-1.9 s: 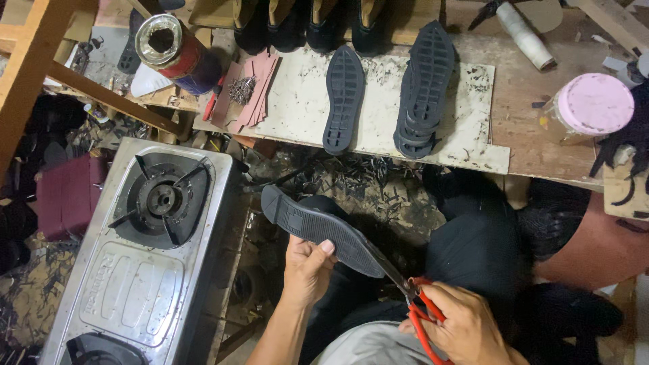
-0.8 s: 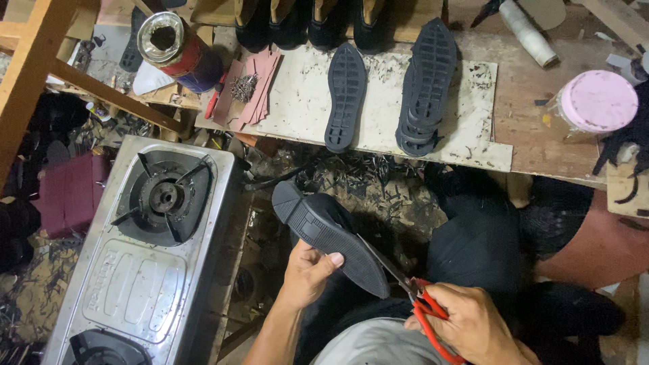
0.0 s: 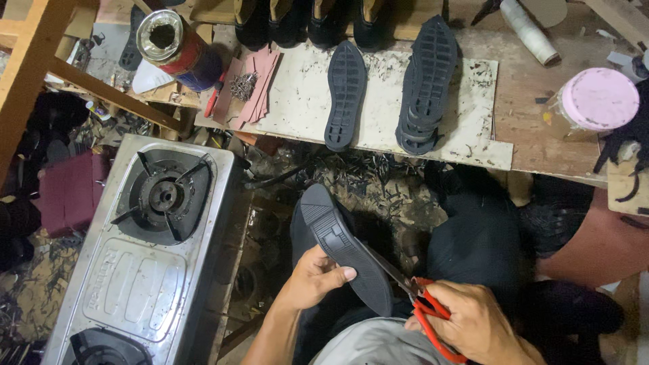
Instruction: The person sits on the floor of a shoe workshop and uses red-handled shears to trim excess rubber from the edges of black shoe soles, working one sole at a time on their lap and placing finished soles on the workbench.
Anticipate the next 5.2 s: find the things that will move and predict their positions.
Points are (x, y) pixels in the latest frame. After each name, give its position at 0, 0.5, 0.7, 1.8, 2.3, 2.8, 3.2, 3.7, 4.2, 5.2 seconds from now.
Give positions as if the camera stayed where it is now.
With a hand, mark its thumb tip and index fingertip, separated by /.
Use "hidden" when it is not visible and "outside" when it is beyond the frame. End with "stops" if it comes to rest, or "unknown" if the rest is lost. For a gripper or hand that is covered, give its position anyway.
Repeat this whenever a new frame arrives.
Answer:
red-handled shears: (415, 293) (410, 295) (411, 279) (422, 293) (418, 289) (439, 305) (429, 280) (404, 266) (414, 266) (402, 279)
black rubber shoe sole: (346, 248) (360, 252) (358, 252) (356, 260) (365, 268) (351, 271) (334, 254) (361, 273) (353, 271) (360, 254)
left hand: (351, 274)/(356, 249) (328, 232)/(338, 216) (337, 236)/(343, 221) (352, 265)/(362, 235) (362, 276)/(372, 248) (354, 285)/(364, 228) (327, 229)/(348, 199) (335, 233)/(372, 243) (338, 230)/(369, 245) (333, 233)/(363, 230)
right hand: (408, 323)/(426, 301) (400, 306)/(419, 301) (398, 302)/(416, 285) (413, 327)/(430, 293) (411, 329)/(419, 280) (442, 342)/(454, 317) (423, 307)/(436, 286) (395, 290)/(418, 267) (414, 299)/(423, 279) (389, 301)/(410, 280)

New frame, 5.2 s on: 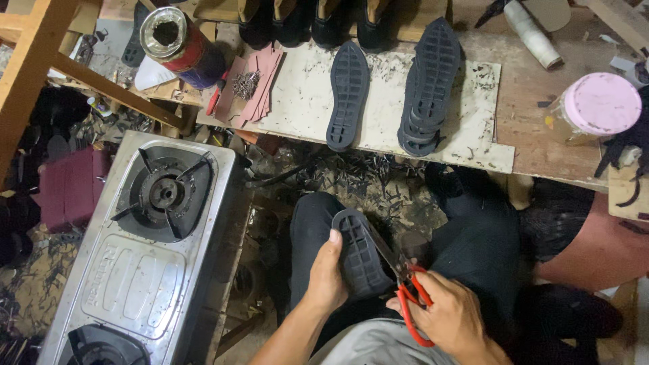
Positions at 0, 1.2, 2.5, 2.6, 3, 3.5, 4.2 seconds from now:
red-handled shears: (402, 280) (422, 281) (431, 281) (431, 273) (425, 280) (422, 292) (415, 295)
black rubber shoe sole: (360, 254) (346, 91) stops
black rubber shoe sole: (433, 73) (433, 73) (414, 155) (402, 204) (337, 197) (343, 210) (350, 226)
left hand: (334, 233)/(363, 230) (356, 130)/(324, 110) (404, 216)/(426, 188) (413, 230)/(424, 204) (355, 224)/(350, 196) (357, 245)/(355, 215) (360, 248)/(362, 231)
right hand: (388, 302)/(410, 282) (410, 297)/(425, 285) (422, 290)/(434, 291) (421, 284)/(437, 285) (415, 307)/(432, 303) (417, 324)/(426, 296) (406, 325)/(424, 305)

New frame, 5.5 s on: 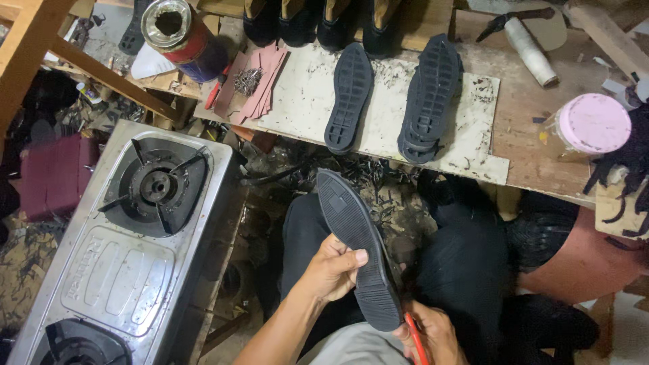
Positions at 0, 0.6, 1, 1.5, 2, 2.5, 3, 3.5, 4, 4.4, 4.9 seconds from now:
red-handled shears: (410, 322) (413, 289) (398, 286) (394, 291) stops
black rubber shoe sole: (361, 247) (364, 246) (335, 233) (356, 256) (355, 260) (354, 260) (355, 260) (364, 266) (365, 270) stops
left hand: (363, 256)/(368, 235) (355, 240)/(355, 217) (349, 237)/(349, 222) (355, 245)/(353, 227) (356, 249)/(354, 230) (354, 252)/(351, 231) (354, 255)/(351, 232) (358, 263)/(362, 242) (345, 246)/(347, 226) (343, 249)/(346, 229) (343, 251)/(346, 232)
right hand: (393, 326)/(388, 310) (395, 312)/(404, 315) (388, 312)/(400, 293) (392, 307)/(401, 292) (392, 306)/(401, 288) (391, 315)/(398, 298) (385, 317)/(397, 302) (383, 313)/(401, 291) (381, 313)/(401, 284) (385, 322)/(402, 288) (383, 315)/(405, 299)

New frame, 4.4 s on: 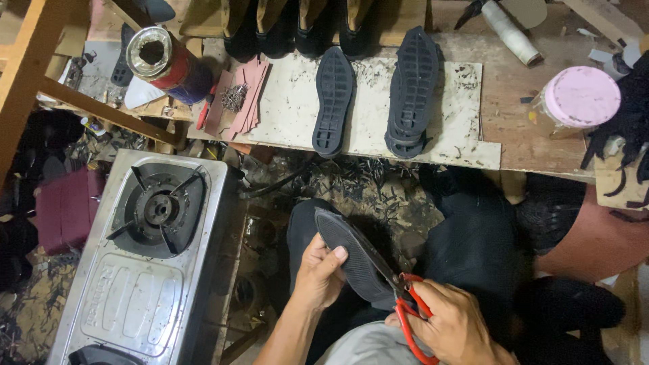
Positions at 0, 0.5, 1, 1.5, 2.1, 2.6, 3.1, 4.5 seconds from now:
red-handled shears: (400, 290) (398, 288) (400, 284) (401, 281) (404, 280) (406, 278) (410, 281) (432, 311)
black rubber shoe sole: (366, 272) (364, 272) (363, 273) (363, 273) (361, 275) (361, 275) (359, 278) (350, 293)
left hand: (343, 251)/(344, 231) (343, 254)/(344, 234) (346, 257)/(349, 236) (352, 263)/(357, 242) (348, 260)/(357, 254) (350, 264)/(359, 260) (352, 270)/(360, 265) (344, 296)/(344, 286)
right hand: (392, 320)/(406, 284) (388, 313)/(409, 295) (389, 319)/(408, 283) (391, 313)/(409, 274) (393, 313)/(414, 290) (398, 314)/(413, 271) (403, 323)/(415, 276) (439, 357)/(447, 315)

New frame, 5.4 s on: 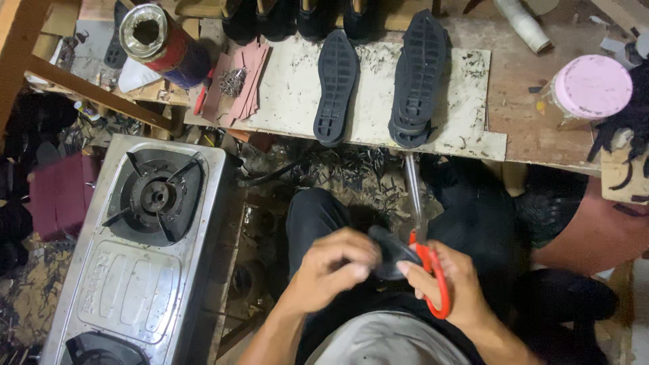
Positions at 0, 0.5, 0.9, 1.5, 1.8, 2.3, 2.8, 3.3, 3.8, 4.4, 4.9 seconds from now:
red-handled shears: (421, 241) (409, 272) (409, 282) (409, 287) (403, 282) (406, 288) (406, 288) (406, 286) (412, 291) (403, 274) (395, 271)
black rubber shoe sole: (389, 254) (324, 221) (325, 227) (318, 228) (324, 233) (323, 235) (323, 236) (321, 236) (330, 243) (352, 247) (359, 262)
left hand: (369, 275)/(375, 261) (333, 233)/(331, 214) (330, 236)/(327, 217) (325, 240)/(322, 220) (333, 248)/(332, 229) (332, 251)/(332, 233) (335, 253)/(337, 234) (334, 256)/(338, 240) (340, 265)/(346, 249) (326, 232)/(333, 216) (348, 255)/(352, 230)
right hand: (404, 268)/(413, 266) (399, 295)/(412, 270) (401, 318)/(414, 276) (401, 320)/(414, 285) (397, 316)/(407, 270) (398, 322)/(410, 286) (398, 324)/(409, 285) (401, 321)/(412, 288) (409, 318)/(414, 296) (393, 302)/(411, 281) (386, 304)/(400, 263)

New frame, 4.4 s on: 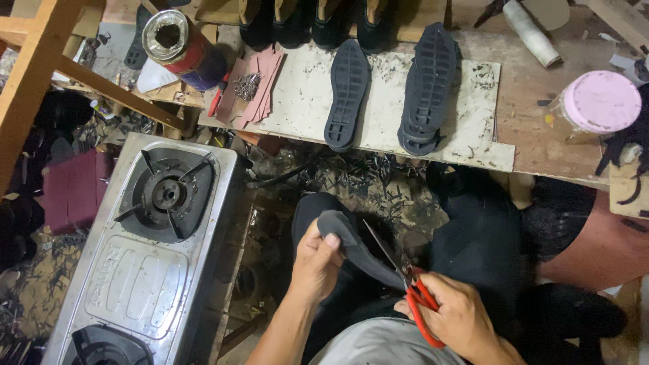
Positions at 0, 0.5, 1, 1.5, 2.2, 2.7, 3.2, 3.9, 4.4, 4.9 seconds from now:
red-handled shears: (409, 280) (401, 277) (423, 298) (421, 296) (425, 276) (413, 262) (426, 264) (442, 264) (429, 277) (440, 286)
black rubber shoe sole: (358, 251) (365, 266) (355, 264) (358, 271) (341, 272) (346, 275) (338, 280) (337, 279) (342, 90) (348, 88)
left hand: (333, 235)/(341, 220) (354, 259)/(359, 234) (352, 271)/(363, 242) (359, 281)/(372, 247) (308, 224)/(347, 200) (327, 229)/(366, 226) (323, 218)/(365, 217) (354, 247)/(371, 254) (346, 131)/(319, 118) (358, 128)/(328, 115)
right hand: (397, 308)/(416, 287) (391, 309)/(406, 268) (414, 334)/(425, 296) (422, 335)/(426, 286) (422, 297)/(431, 269) (407, 294)/(426, 263) (419, 295)/(440, 257) (451, 296)/(457, 252) (433, 303)/(439, 277) (433, 305)/(449, 282)

